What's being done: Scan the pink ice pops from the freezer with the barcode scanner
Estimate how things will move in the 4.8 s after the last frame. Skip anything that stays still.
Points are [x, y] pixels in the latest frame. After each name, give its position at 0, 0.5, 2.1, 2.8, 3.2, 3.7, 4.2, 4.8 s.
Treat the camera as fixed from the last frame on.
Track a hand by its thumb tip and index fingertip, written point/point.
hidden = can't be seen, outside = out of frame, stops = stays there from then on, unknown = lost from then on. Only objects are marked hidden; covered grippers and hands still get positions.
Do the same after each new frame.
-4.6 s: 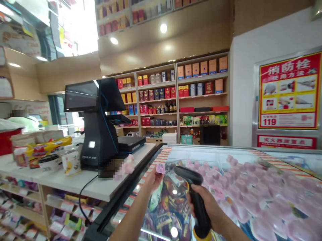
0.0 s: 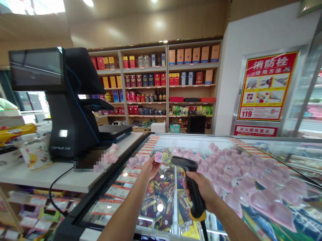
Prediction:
black and yellow barcode scanner: [192, 185] [202, 179] [204, 180] [234, 182] [205, 193] [206, 185] [235, 184] [201, 194]
pink ice pop cup: [158, 157] [152, 158] hidden hidden hidden hidden hidden hidden
pink ice pop cup: hidden hidden hidden [206, 184] [165, 160] [157, 163] [149, 166] hidden
pink ice pop cup: hidden hidden hidden hidden hidden hidden [187, 163] [166, 159]
left hand: [156, 154]/[158, 154] [151, 155]/[150, 154] [149, 157]/[148, 155] [212, 190]/[205, 178] [162, 156]/[166, 157] unknown
right hand: [187, 172]/[184, 179] [196, 166]/[194, 173] [199, 169]/[197, 176] [228, 169]/[224, 171] [199, 177]/[196, 186] [201, 172]/[199, 180] [228, 171]/[225, 175] [195, 179]/[194, 194]

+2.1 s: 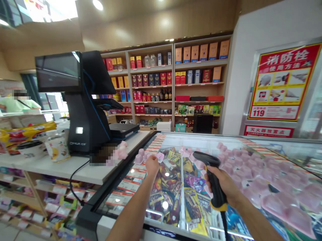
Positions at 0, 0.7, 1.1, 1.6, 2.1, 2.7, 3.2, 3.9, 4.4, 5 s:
black and yellow barcode scanner: [213, 179] [245, 182] [214, 190] [215, 183] [246, 183] [210, 192] [220, 179] [226, 177] [208, 183] [218, 173]
pink ice pop cup: hidden [214, 182] [173, 158] [165, 160] [157, 163] hidden hidden hidden hidden hidden
pink ice pop cup: hidden hidden hidden hidden [194, 162] [173, 156] [161, 158] [161, 159] hidden hidden
pink ice pop cup: hidden hidden hidden hidden hidden hidden hidden [188, 150] [171, 151] [164, 152]
left hand: [157, 154]/[156, 152] [221, 189]/[213, 177] [170, 154]/[173, 155] unknown
right hand: [207, 167]/[205, 174] [238, 168]/[234, 171] [208, 174]/[205, 183] [210, 170]/[208, 178] [238, 171]/[235, 175] [204, 177]/[203, 191] [214, 165]/[211, 171] [222, 165]/[217, 168] [203, 169]/[201, 180] [211, 161]/[209, 167]

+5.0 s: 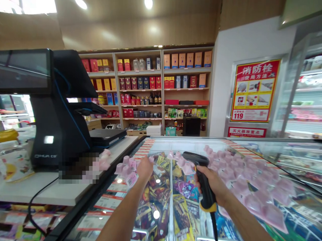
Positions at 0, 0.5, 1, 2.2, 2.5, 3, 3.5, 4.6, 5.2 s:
black and yellow barcode scanner: [203, 179] [207, 178] [201, 182] [224, 178] [223, 180] [197, 196] [207, 191] [196, 203] [188, 201]
pink ice pop cup: hidden [171, 152] hidden hidden [149, 166] hidden hidden hidden hidden
pink ice pop cup: hidden hidden hidden hidden [184, 160] [161, 158] [156, 169] hidden hidden
pink ice pop cup: hidden hidden hidden hidden hidden hidden hidden [159, 161] [152, 166]
left hand: [151, 159]/[150, 158] [173, 152]/[171, 149] unknown
right hand: [197, 167]/[194, 173] [203, 165]/[200, 170] [196, 170]/[193, 175] [217, 167]/[215, 169] [218, 168]/[215, 172] [192, 179]/[189, 186] [202, 177]/[198, 181] [190, 186]/[189, 201] [182, 186]/[180, 195]

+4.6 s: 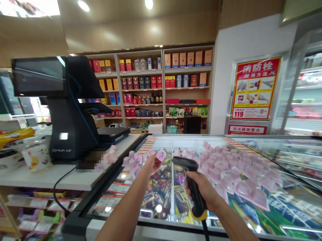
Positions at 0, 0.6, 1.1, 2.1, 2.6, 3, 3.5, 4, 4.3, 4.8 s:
black and yellow barcode scanner: [192, 185] [185, 184] [205, 175] [199, 181] [196, 180] [212, 171] [209, 175] [189, 180] [190, 178] [213, 172]
pink ice pop cup: [161, 155] [155, 159] [152, 162] hidden hidden hidden hidden hidden hidden hidden
pink ice pop cup: hidden hidden hidden [167, 154] [156, 159] [152, 161] hidden hidden hidden hidden
pink ice pop cup: hidden hidden hidden hidden hidden hidden [176, 151] [161, 152] [152, 157] [152, 156]
left hand: [159, 153]/[162, 154] [152, 157]/[153, 156] [152, 162]/[153, 158] [166, 150]/[168, 150] [157, 159]/[157, 155] [168, 159]/[168, 151] [177, 148]/[176, 147] [159, 148]/[160, 148] [152, 155]/[151, 152] [163, 166]/[165, 160]
right hand: [187, 172]/[186, 184] [181, 172]/[179, 180] [201, 164]/[198, 167] [196, 168]/[193, 173] [192, 168]/[190, 174] [207, 161]/[205, 164] [205, 164]/[202, 167] [185, 167]/[183, 174] [186, 166]/[184, 173] [209, 162]/[207, 165]

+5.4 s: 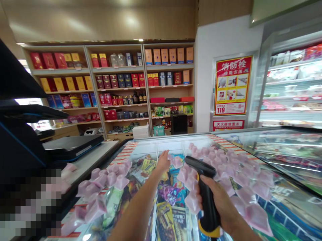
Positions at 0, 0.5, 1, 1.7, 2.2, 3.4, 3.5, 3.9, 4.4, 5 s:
black and yellow barcode scanner: [205, 193] [180, 216] [172, 226] [226, 208] [216, 214] [234, 214] [236, 212] outside outside [217, 217]
pink ice pop cup: [170, 159] [143, 170] [133, 182] [115, 203] [115, 203] [115, 203] [115, 203] hidden hidden hidden
pink ice pop cup: hidden hidden hidden [180, 171] [172, 175] [133, 191] [133, 191] [133, 191] hidden hidden
pink ice pop cup: hidden hidden hidden hidden hidden hidden hidden [160, 181] [137, 186] hidden
left hand: [169, 154]/[169, 151] [141, 165]/[145, 165] unknown
right hand: [201, 177]/[197, 181] [175, 195]/[173, 208] [166, 203]/[164, 223] [218, 189]/[214, 192] [208, 193]/[204, 197] [225, 197]/[221, 199] [227, 197]/[223, 198] [203, 217]/[201, 233] [167, 230]/outside [207, 199]/[203, 201]

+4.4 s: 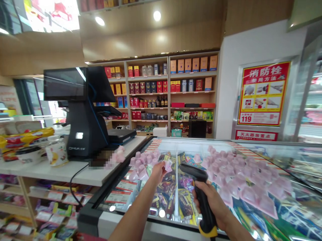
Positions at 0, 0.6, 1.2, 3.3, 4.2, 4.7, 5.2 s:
black and yellow barcode scanner: [201, 196] [229, 186] [234, 191] [203, 185] [202, 185] [165, 171] [35, 116]
pink ice pop cup: hidden hidden hidden [174, 155] [164, 161] hidden hidden
left hand: [166, 160]/[168, 160] [172, 168]/[172, 157] [195, 159]/[197, 159] [172, 153]/[173, 154] [163, 165]/[167, 159] [164, 163]/[169, 167] [57, 116]/[62, 120]
right hand: [195, 181]/[195, 194] [222, 175]/[219, 177] [228, 177]/[224, 182] [200, 171]/[198, 181] [197, 172]/[197, 183] [181, 183]/[181, 167] [204, 175]/[202, 172]

